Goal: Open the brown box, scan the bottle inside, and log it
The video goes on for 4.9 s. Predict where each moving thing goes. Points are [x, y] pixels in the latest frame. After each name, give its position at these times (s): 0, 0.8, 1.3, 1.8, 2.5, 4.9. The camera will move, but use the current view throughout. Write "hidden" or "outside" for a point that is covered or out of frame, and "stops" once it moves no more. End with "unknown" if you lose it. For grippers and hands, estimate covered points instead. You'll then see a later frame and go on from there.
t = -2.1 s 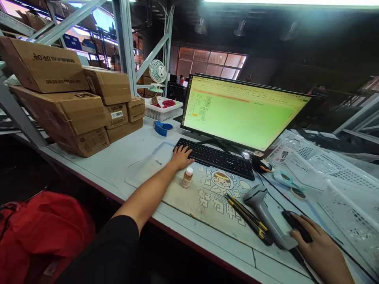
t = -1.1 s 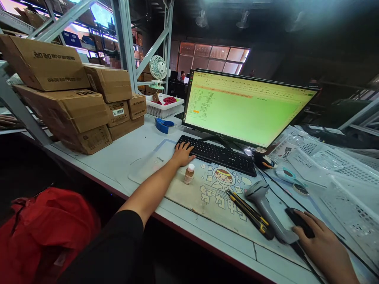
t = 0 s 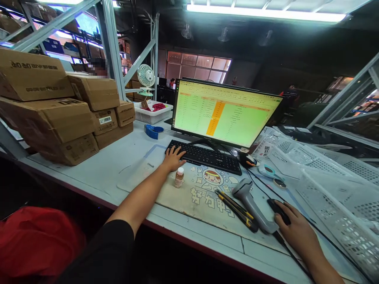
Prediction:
black computer mouse: [279, 211] [280, 209] [277, 209] [281, 210] [279, 207] [286, 216]

